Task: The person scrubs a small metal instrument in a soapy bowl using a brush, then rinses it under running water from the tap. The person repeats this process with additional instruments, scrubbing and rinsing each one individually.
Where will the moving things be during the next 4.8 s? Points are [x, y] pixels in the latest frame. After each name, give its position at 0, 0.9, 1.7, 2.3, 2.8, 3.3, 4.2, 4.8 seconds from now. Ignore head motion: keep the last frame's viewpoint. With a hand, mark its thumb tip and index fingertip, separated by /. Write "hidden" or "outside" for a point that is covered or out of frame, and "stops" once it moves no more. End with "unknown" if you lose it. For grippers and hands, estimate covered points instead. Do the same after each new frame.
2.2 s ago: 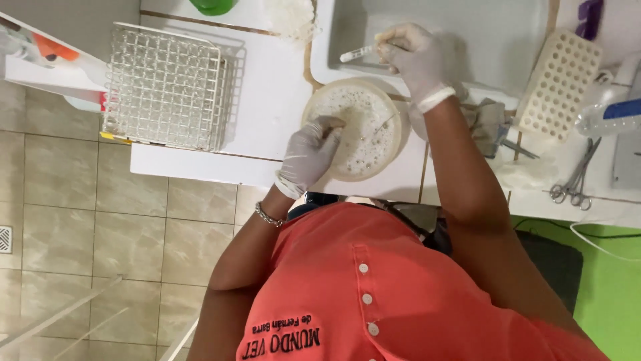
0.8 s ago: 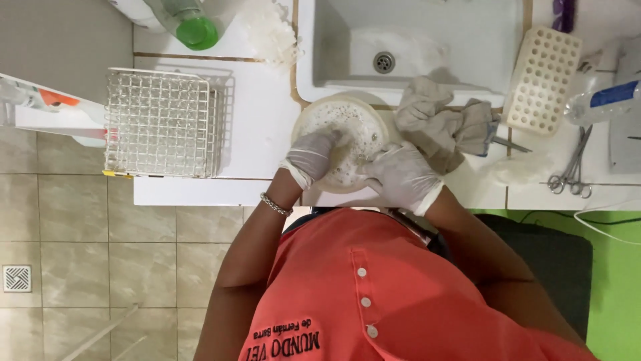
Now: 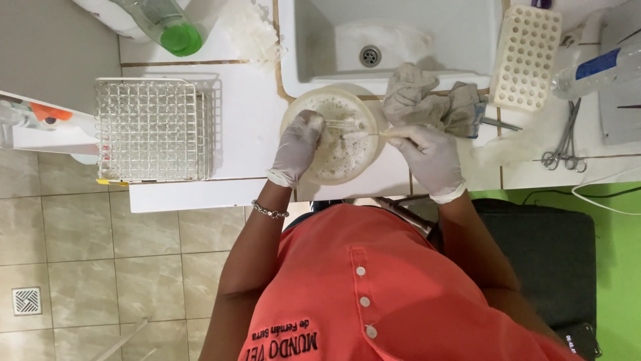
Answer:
thin wire tube brush with white bristles: [365, 134] [382, 113] [358, 120] [356, 117] [355, 119] [380, 97] [359, 136] [358, 136]
small clear test tube: [334, 122] [323, 121] [336, 128] [338, 128] [337, 134] [331, 137] [299, 82] [246, 34]
left hand: [321, 120]/[322, 119] [317, 116]/[320, 112] [338, 125]/[336, 120] [336, 130]/[334, 119] [337, 138]/[332, 132] [320, 147]/[317, 130] [297, 83]/[299, 78] [251, 35]/[247, 26]
right hand: [388, 139]/[387, 133] [429, 106]/[425, 104] [385, 109]/[382, 104] [385, 96]/[382, 90] [382, 101]/[378, 94] [418, 84]/[412, 77] [369, 142]/[367, 136] [373, 143]/[366, 137]

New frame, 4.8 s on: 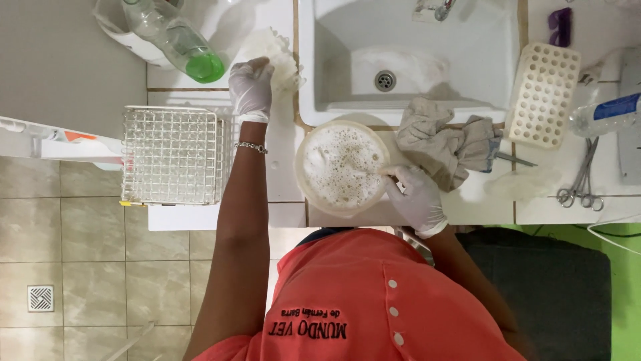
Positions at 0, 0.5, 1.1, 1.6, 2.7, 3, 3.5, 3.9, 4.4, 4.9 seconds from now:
thin wire tube brush with white bristles: [371, 171] [376, 178] [370, 188] [367, 180] [348, 164] [364, 166] [367, 165] [356, 164] [362, 163] [369, 172]
small clear test tube: hidden hidden hidden [337, 154] [337, 155] [325, 150] [325, 151] [326, 154] [327, 157] [350, 173]
left hand: [270, 67]/[268, 59] [335, 145]/[335, 143] [335, 152]/[336, 145] [340, 159]/[347, 150] [346, 155]/[346, 150] [335, 150]/[333, 146] [335, 154]/[333, 149] [337, 158]/[336, 150] [341, 160]/[340, 149] [357, 178]/[354, 166]
right hand: [386, 179]/[379, 172] [385, 182]/[387, 179] [383, 189]/[380, 184] [378, 190]/[377, 183] [370, 177]/[369, 170] [399, 180]/[400, 171] [401, 176]/[402, 168] [391, 174]/[392, 164] [396, 173]/[399, 162] [386, 170]/[394, 153]

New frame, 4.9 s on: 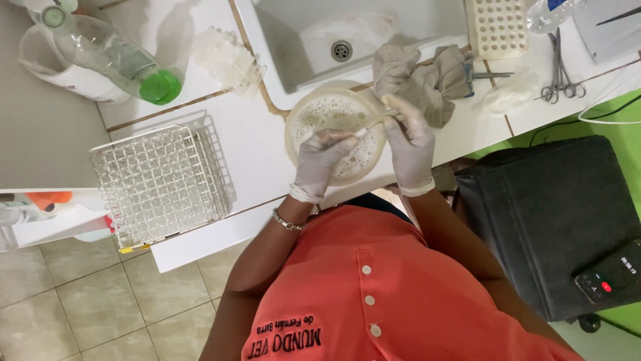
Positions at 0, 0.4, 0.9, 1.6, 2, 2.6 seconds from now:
thin wire tube brush with white bristles: [369, 125] [386, 111] [364, 123] [363, 128] [362, 130] [347, 116]
small clear test tube: [349, 136] [344, 130] [332, 133] [327, 132] hidden hidden
left hand: [358, 138]/[350, 129] [344, 139]/[347, 131] [326, 128]/[331, 122] [330, 127]/[325, 120] [318, 122]/[317, 127] [356, 125]/[347, 110]
right hand: [385, 117]/[387, 97] [424, 94]/[433, 70] [402, 110]/[408, 90] [371, 127]/[370, 111] [371, 134]/[368, 123] [356, 145]/[357, 127]

